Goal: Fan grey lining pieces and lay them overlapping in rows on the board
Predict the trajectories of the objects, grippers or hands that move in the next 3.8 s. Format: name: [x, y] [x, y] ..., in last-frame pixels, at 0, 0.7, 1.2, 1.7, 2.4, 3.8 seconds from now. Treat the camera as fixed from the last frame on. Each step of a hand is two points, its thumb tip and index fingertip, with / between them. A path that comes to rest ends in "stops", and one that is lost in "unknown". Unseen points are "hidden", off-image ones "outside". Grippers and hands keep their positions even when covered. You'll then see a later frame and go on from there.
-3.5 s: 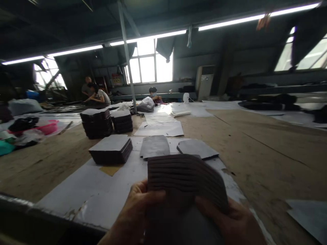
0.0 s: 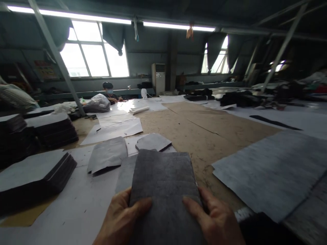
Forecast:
stack of grey lining pieces: [165, 197] [170, 183] [178, 177] [179, 179] [178, 181] [180, 178]
left hand: [153, 196]/[153, 192] [161, 173]/[160, 175] [167, 166]/[166, 168] [169, 162]/[168, 166] [168, 163]/[166, 168] [169, 164]/[166, 170]
right hand: [187, 191]/[186, 195] [189, 187]/[196, 185] [196, 177]/[202, 178] [203, 177]/[206, 185] [203, 181]/[205, 185] [201, 175]/[202, 181]

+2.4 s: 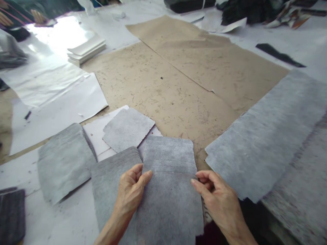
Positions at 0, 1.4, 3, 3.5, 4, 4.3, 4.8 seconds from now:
stack of grey lining pieces: [169, 189] [170, 183] hidden hidden outside outside outside
right hand: [195, 180]/[196, 179] [194, 170]/[194, 176] unknown

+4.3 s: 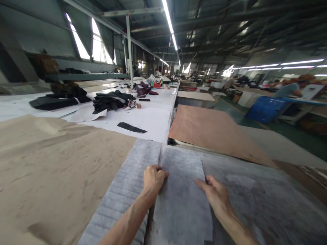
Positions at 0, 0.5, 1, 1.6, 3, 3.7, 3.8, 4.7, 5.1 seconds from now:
stack of grey lining pieces: [183, 194] [178, 170] [178, 173] [177, 174] [179, 174] stops
left hand: [167, 169]/[163, 175] [166, 154]/[162, 154] [162, 156]/[158, 156] [163, 157]/[158, 157] [183, 180]/[176, 164] stops
right hand: [197, 178]/[198, 181] [189, 157]/[191, 159] [188, 161]/[191, 162] [187, 162]/[190, 162] [186, 160]/[188, 156] [187, 162]/[188, 159] [187, 161]/[188, 158] [187, 164]/[189, 164] [187, 164]/[189, 163]

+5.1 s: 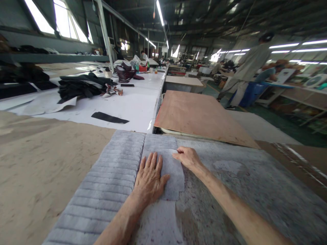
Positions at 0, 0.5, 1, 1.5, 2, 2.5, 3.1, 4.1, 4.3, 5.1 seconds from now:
left hand: [168, 174]/[162, 156] [165, 170]/[161, 155] [168, 175]/[162, 156] [170, 175]/[162, 156] [170, 176]/[161, 156] [170, 175]/[161, 156] [172, 175]/[160, 155] [174, 180]/[160, 156] stops
right hand: [173, 154]/[176, 153] [171, 160]/[173, 160] [172, 162]/[175, 162] [173, 162]/[177, 164] [172, 155]/[175, 152] [174, 156]/[177, 155] [173, 157]/[175, 155] [178, 150]/[180, 148] [173, 145]/[175, 143] [173, 150]/[175, 149]

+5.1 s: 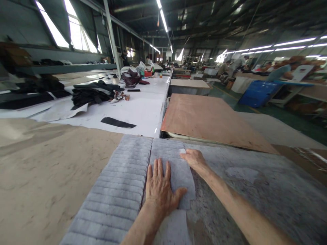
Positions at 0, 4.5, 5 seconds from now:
stack of grey lining pieces: [173, 173] [164, 176] hidden
right hand: [181, 155]/[184, 154] [150, 204]/[149, 182] unknown

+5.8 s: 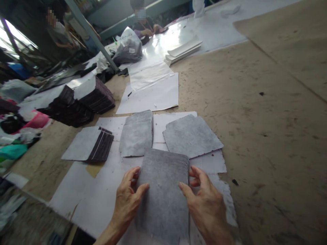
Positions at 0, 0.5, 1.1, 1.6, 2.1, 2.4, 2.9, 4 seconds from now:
stack of grey lining pieces with maroon backs: [163, 194] [159, 199] [181, 203] [193, 218] [186, 212] [186, 204] [186, 205] [187, 210]
left hand: [145, 182]/[139, 169] [146, 186]/[143, 171] [168, 195]/[168, 182] [170, 200]/[177, 185] [168, 190]/[171, 184] [173, 187]/[174, 177] [171, 185]/[172, 178] [169, 188]/[170, 180]
right hand: [185, 180]/[192, 169] [176, 195]/[174, 190] [203, 196]/[199, 185] [202, 203]/[195, 201] [208, 210]/[204, 205] [207, 202]/[209, 199] [216, 204]/[214, 218] unknown

